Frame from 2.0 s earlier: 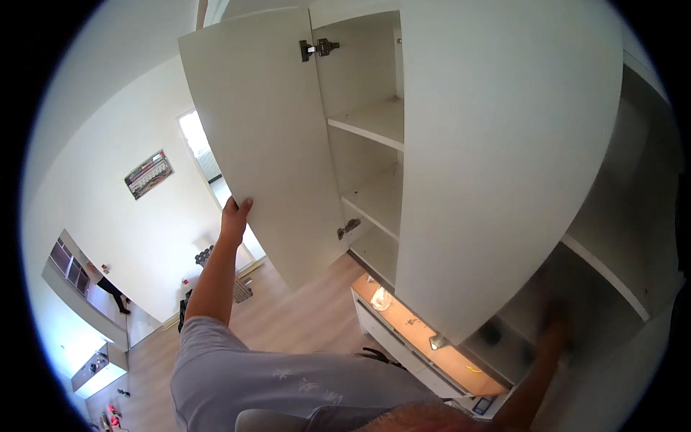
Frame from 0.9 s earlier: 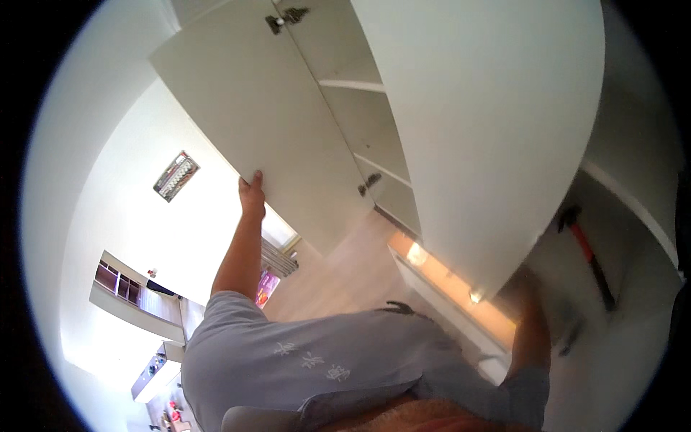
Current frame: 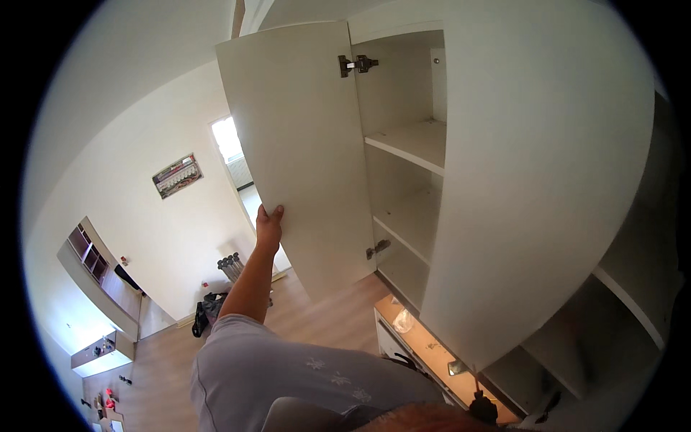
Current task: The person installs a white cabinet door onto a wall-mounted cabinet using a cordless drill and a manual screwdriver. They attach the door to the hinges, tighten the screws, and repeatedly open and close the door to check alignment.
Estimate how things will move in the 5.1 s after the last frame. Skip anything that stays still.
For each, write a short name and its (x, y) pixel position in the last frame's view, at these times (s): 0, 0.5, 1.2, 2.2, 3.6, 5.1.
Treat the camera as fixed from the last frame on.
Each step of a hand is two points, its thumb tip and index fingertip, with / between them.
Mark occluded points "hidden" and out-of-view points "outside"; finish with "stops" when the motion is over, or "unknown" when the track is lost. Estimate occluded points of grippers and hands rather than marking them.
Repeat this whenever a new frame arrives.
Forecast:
white cabinet door: (300, 157) (300, 149) (297, 133) (295, 128) stops
teal cordless drill: (483, 408) (445, 215) (418, 94) (429, 91) (428, 79) (426, 96)
left hand: (280, 207)/(275, 200) (283, 215)/(281, 210) (286, 224)/(282, 216) (285, 223)/(283, 216) (286, 224)/(284, 216) (284, 219)/(281, 209)
right hand: (477, 385)/(480, 381) (426, 221)/(433, 202) (390, 86)/(396, 87) (394, 81)/(404, 82) (392, 72)/(401, 76) (396, 92)/(403, 91)

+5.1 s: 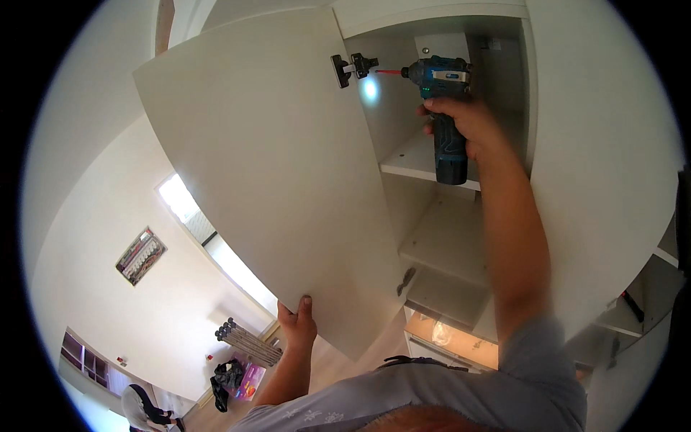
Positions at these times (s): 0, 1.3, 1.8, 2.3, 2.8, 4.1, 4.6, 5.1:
white cabinet door: (279, 173) (278, 174) (370, 242) (440, 226) (441, 222) (442, 267) stops
teal cordless drill: (445, 99) (451, 134) (519, 334) (508, 353) (503, 359) (553, 379) (570, 306) hidden
left hand: (306, 297)/(294, 284) (310, 304)/(299, 294) (415, 359)/(404, 338) (477, 292)/(469, 276) (478, 286)/(473, 271) (368, 405)/(364, 406) (389, 361)/(388, 360) (383, 403)/(383, 403)
right hand: (427, 103)/(428, 99) (430, 145)/(430, 132) (502, 355)/(499, 328) (497, 366)/(499, 354) (489, 376)/(490, 367) (544, 380)/(559, 366) (570, 322)/(577, 305) (586, 296)/(592, 287)

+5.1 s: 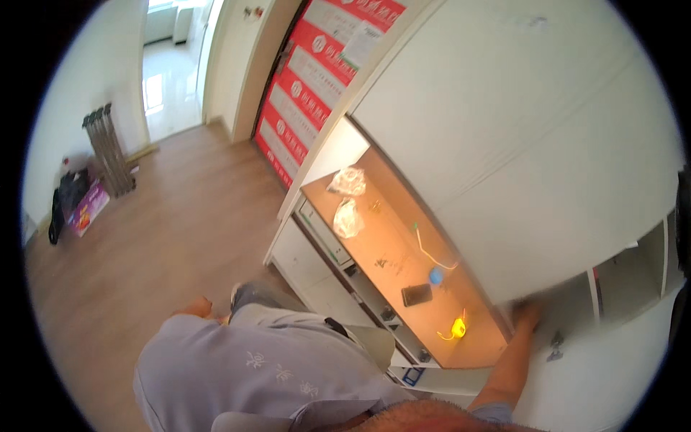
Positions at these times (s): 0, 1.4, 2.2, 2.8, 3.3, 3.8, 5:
white cabinet door: (567, 200) (567, 200) (567, 200) (567, 200) (567, 200) (567, 200) (600, 181)
teal cordless drill: hidden hidden hidden (556, 306) (568, 334) stops
teal-handled screwdriver: hidden hidden hidden hidden (540, 318) hidden (488, 369)
left hand: (210, 306)/(210, 305) (229, 273)/(227, 275) (222, 311)/(219, 309) (223, 271)/(220, 270) (237, 253)/(235, 251) (320, 250)/(320, 246) (424, 198)/(441, 190)
right hand: (523, 304)/(533, 298) (526, 304)/(542, 303) (531, 299)/(536, 299) (538, 308)/(546, 298) (538, 308)/(535, 310) (544, 307)/(545, 306) (465, 341)/(482, 329)

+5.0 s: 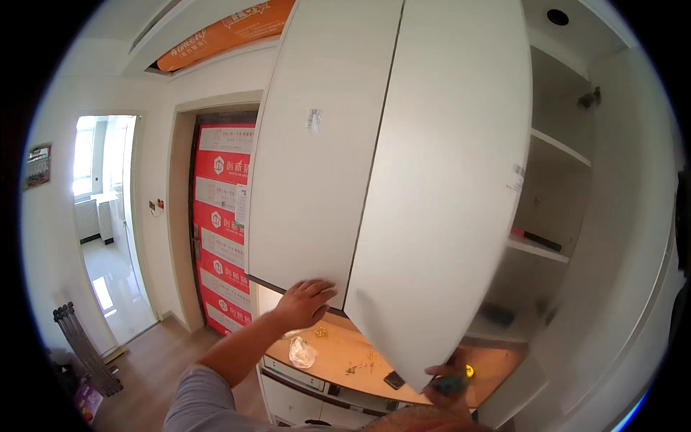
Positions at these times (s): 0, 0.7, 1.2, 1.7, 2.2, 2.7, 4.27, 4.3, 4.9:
white cabinet door: (318, 146) (318, 146) (318, 146) (318, 146) (318, 146) (318, 146) (300, 146) (296, 148) (277, 186)
white cabinet door: (443, 189) (429, 206) (449, 207) (447, 204) (452, 208) (448, 207) (436, 206) (446, 201) (436, 175)
teal-handled screwdriver: (449, 384) (403, 406) (462, 364) (471, 346) (469, 348) (450, 381) (417, 394) (437, 388) (422, 324)
left hand: (326, 306)/(334, 293) (334, 288)/(349, 281) (339, 299)/(348, 284) (319, 303)/(338, 276) (323, 289)/(344, 281) (327, 286)/(350, 276) (319, 313)/(317, 300) (313, 314)/(309, 303) (265, 162)/(262, 138)
right hand: (421, 380)/(430, 362) (386, 398)/(396, 382) (446, 365)/(457, 348) (454, 346)/(463, 337) (453, 348)/(460, 338) (428, 377)/(440, 364) (411, 390)/(421, 370) (420, 386)/(431, 367) (389, 329)/(389, 313)

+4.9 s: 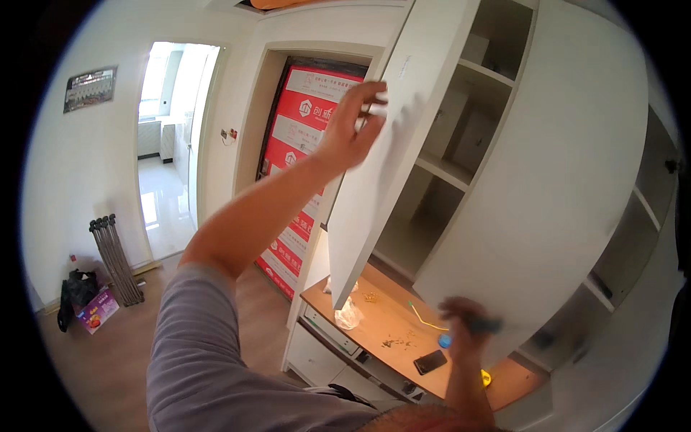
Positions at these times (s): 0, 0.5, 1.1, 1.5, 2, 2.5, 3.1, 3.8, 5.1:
white cabinet door: (394, 151) (408, 148) (416, 152) (418, 150) (417, 141) (414, 144) (413, 145) (400, 139) (346, 175)
teal-handled screwdriver: (486, 325) (421, 286) (427, 287) (428, 286) (429, 276) (425, 277) (423, 277) (389, 291) (335, 295)
white barcode sticker: (405, 68) (419, 68) (426, 67) (427, 69) hidden hidden hidden (459, 49) (352, 130)
left hand: (386, 124)/(388, 97) (415, 69)/(420, 58) (418, 73)/(426, 63) (418, 73)/(430, 65) (414, 75)/(418, 68) (413, 74)/(420, 69) (409, 73)/(407, 74) (480, 50)/(445, 45) (355, 133)/(328, 124)
right hand: (455, 320)/(461, 306) (385, 276)/(393, 251) (392, 276)/(401, 261) (396, 275)/(404, 262) (401, 268)/(408, 256) (399, 268)/(406, 257) (403, 264)/(410, 254) (370, 272)/(384, 259) (315, 274)/(329, 257)

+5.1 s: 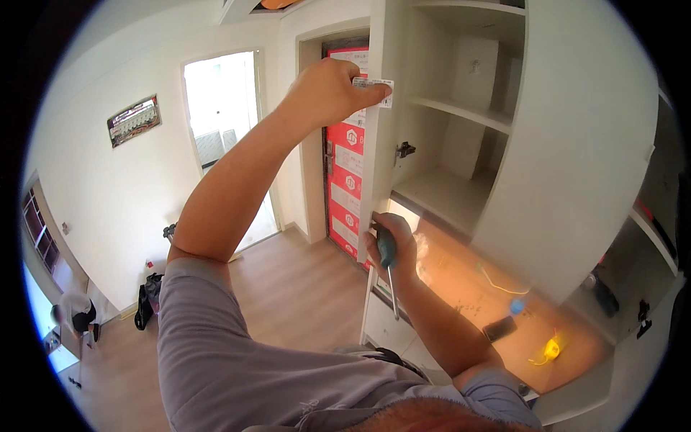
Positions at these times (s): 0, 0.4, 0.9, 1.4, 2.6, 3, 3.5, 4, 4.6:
white cabinet door: (383, 135) (370, 132) (386, 131) (359, 75) (349, 43) (353, 43) (402, 58) (468, 69) (468, 63)
teal-handled screwdriver: (388, 254) (376, 251) (425, 265) (487, 163) outside outside outside (556, 325) (527, 326)
white barcode sticker: (377, 92) (362, 82) (371, 97) (313, 95) (287, 131) stops
left hand: (376, 93)/(352, 91) (371, 89)/(351, 75) (381, 86)/(362, 89) (305, 79)/(312, 84) (314, 144)/(317, 132) (315, 149)/(316, 135) (373, 207)/(372, 158) (500, 201)/(500, 167) (470, 193)/(466, 160)
right hand: (368, 234)/(378, 216) (359, 236)/(367, 217) (402, 257)/(409, 251) (490, 176)/(493, 166) outside outside (561, 0)/outside (573, 337)/(571, 333) (544, 338)/(540, 336)

